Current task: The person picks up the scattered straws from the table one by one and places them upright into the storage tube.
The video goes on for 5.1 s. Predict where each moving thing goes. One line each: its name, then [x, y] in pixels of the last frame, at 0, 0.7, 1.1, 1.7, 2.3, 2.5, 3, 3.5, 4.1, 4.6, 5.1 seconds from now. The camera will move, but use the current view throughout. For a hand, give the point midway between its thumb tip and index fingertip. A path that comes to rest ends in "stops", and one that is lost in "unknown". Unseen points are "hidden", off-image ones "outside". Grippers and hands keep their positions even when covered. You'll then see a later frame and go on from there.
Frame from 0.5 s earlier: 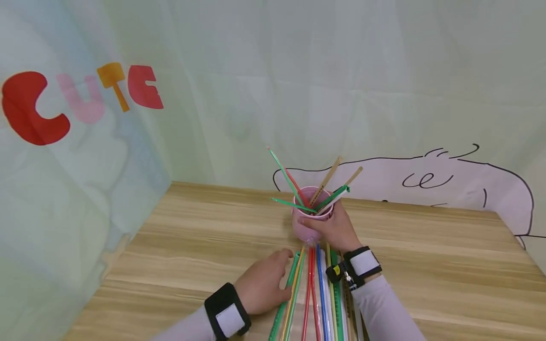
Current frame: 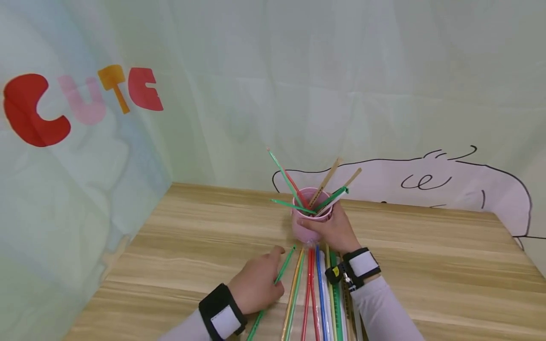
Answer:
dark green wrapped straw: [270, 294] [278, 218] [272, 186] [287, 189] [290, 197] stops
white wrapped straw: [351, 292] [351, 292] [351, 292] [351, 292] [351, 292] [351, 292] [351, 292] [351, 292] [351, 292] [352, 292] [364, 283]
left hand: [272, 265] [263, 211] [259, 182] [275, 186] [282, 202] [290, 208] [304, 210] stops
right hand: [295, 207] [294, 207] [295, 207] [294, 207] [293, 207] [292, 207] [291, 208] [291, 207] [334, 246] [339, 279] [350, 269]

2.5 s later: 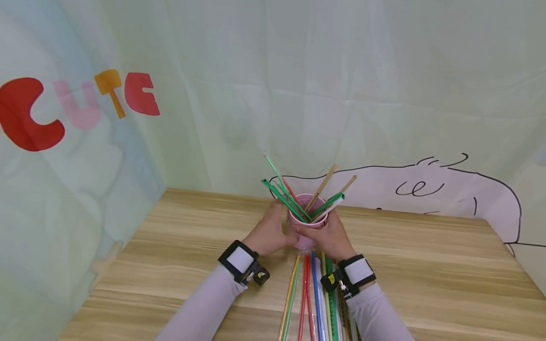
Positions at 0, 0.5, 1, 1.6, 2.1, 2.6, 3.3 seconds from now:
white wrapped straw: hidden hidden hidden [348, 298] [348, 298] [361, 289] [371, 214]
left hand: [286, 213] [300, 215] stops
right hand: [288, 213] [287, 214] [287, 213] [330, 252] [335, 285] [346, 274] [363, 209]

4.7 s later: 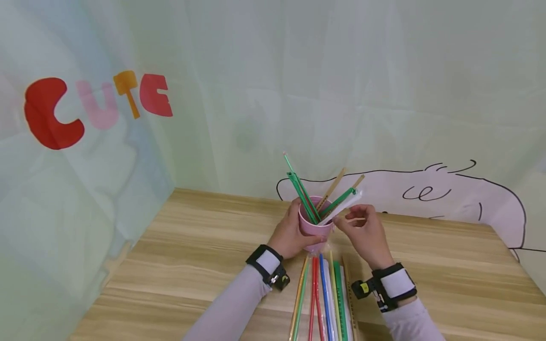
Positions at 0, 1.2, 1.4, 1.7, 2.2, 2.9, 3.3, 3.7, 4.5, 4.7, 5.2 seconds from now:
yellow straw in clear wrapper: [298, 298] [298, 298] [298, 298] [298, 298] [299, 296] [271, 291] [270, 252] [268, 185] [292, 199] stops
left hand: [305, 216] [306, 217] [305, 216] [298, 221] [292, 272] [267, 260] [248, 213] [239, 168] [278, 193] [283, 199] [297, 218]
right hand: [331, 212] [300, 215] stops

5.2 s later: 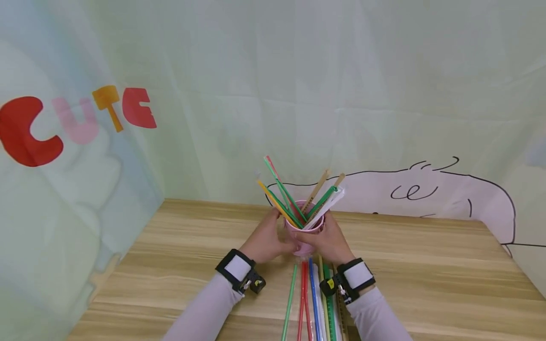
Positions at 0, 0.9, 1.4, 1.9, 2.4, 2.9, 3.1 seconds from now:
brown paper-wrapped straw: hidden hidden [338, 307] [338, 307] [341, 302] [361, 269] [364, 237]
left hand: [284, 223] [300, 220] [298, 221] stops
right hand: [289, 217] [288, 217] [302, 227] [328, 280] [327, 288] [355, 243] [365, 216]

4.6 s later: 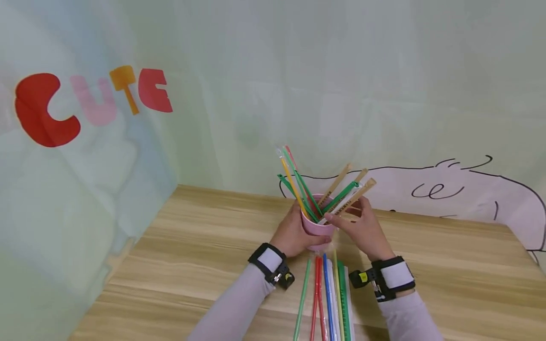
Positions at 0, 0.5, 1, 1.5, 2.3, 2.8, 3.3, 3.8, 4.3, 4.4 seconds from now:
light green straw in clear wrapper: [302, 298] [302, 298] [302, 298] [302, 298] [297, 299] [274, 281] [257, 189] [288, 190] [295, 197] [295, 197]
left hand: [313, 216] [310, 215] [312, 216] [293, 221] [294, 282] [271, 266] [240, 178] [272, 182] [283, 195] [284, 197]
right hand: [328, 203] [307, 212] stops

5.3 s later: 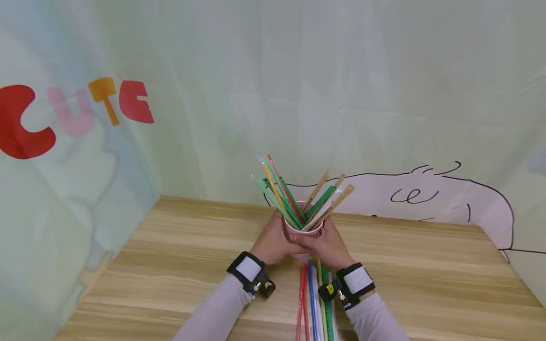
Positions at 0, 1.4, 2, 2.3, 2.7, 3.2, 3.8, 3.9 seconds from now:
white wrapped straw: hidden [333, 311] [333, 311] [333, 311] [334, 310] [346, 304] [369, 214] [370, 200]
right hand: [287, 220] [320, 262] [320, 291] [321, 292] [318, 296] [331, 285] [376, 199] [381, 190]

